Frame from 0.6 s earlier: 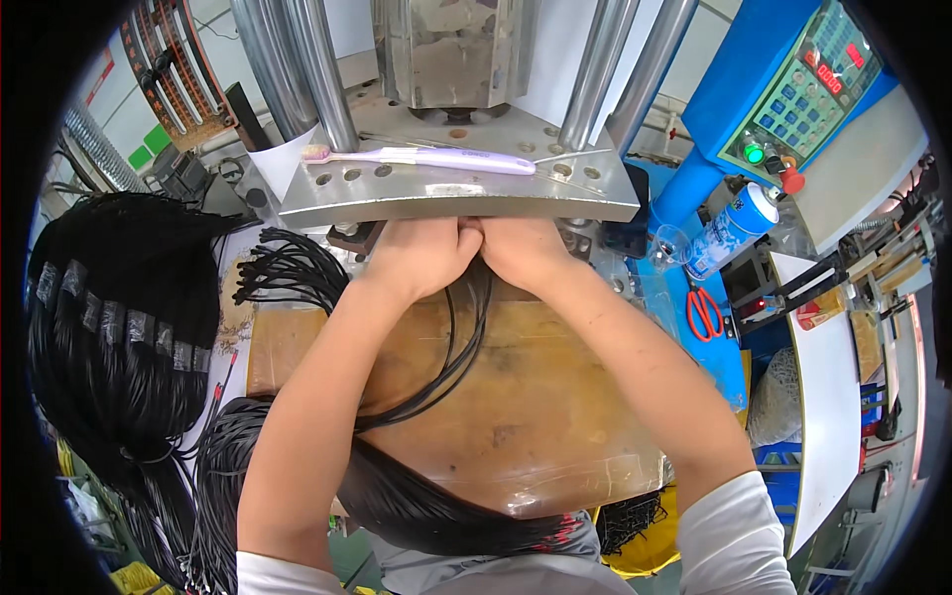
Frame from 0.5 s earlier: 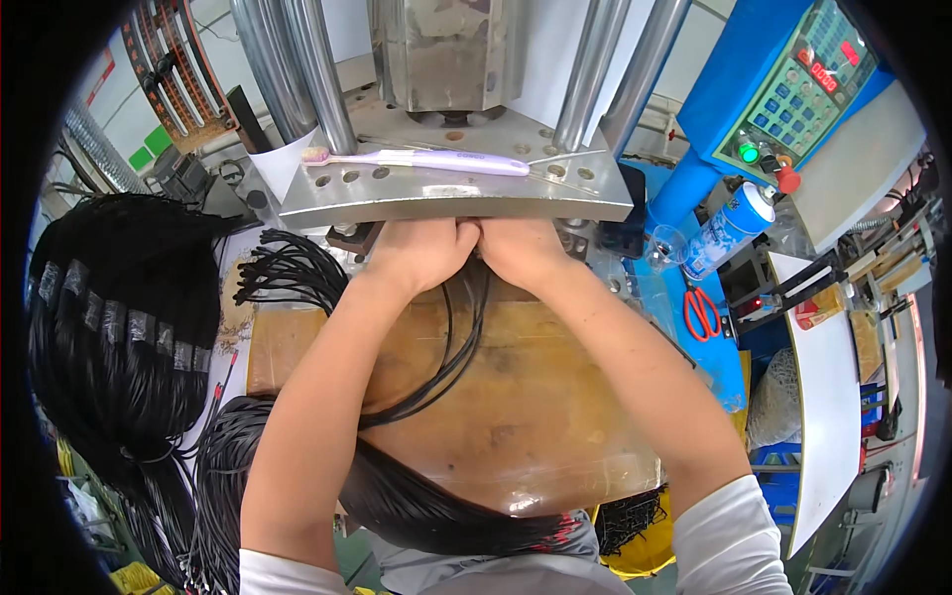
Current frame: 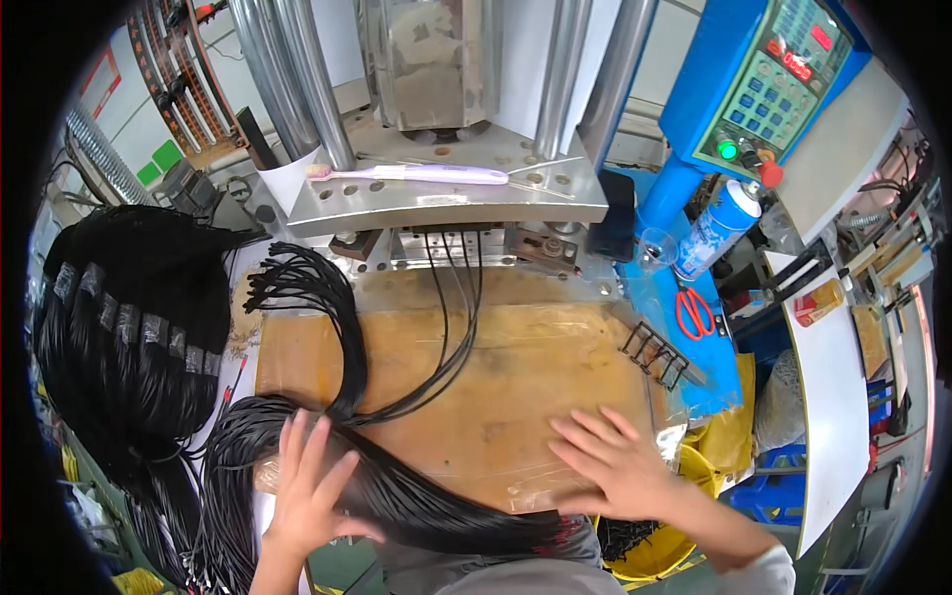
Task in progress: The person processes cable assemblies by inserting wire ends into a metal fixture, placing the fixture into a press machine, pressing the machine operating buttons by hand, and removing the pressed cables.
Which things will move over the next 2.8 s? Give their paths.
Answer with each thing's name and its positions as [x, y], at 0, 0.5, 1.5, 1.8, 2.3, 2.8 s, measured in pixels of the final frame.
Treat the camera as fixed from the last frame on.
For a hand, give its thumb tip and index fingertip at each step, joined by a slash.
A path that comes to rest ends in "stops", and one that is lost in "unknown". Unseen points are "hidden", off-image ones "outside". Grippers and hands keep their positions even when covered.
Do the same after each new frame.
black plastic runner frame: [654, 356] [654, 356] [654, 356] [654, 356] [654, 356] [688, 375]
few black cables with red tips: hidden hidden hidden hidden [579, 435] [607, 549]
left hand: [385, 529]/[355, 457] [358, 490]/[377, 461] [335, 442]/[308, 381] [375, 479]/[351, 392] [516, 501]/[502, 483] [592, 556]/[583, 548]
right hand: [570, 502]/[560, 444] [593, 483]/[574, 449] [413, 474]/[421, 442] [418, 458]/[426, 454] [635, 406]/[649, 391] [703, 369]/[693, 372]

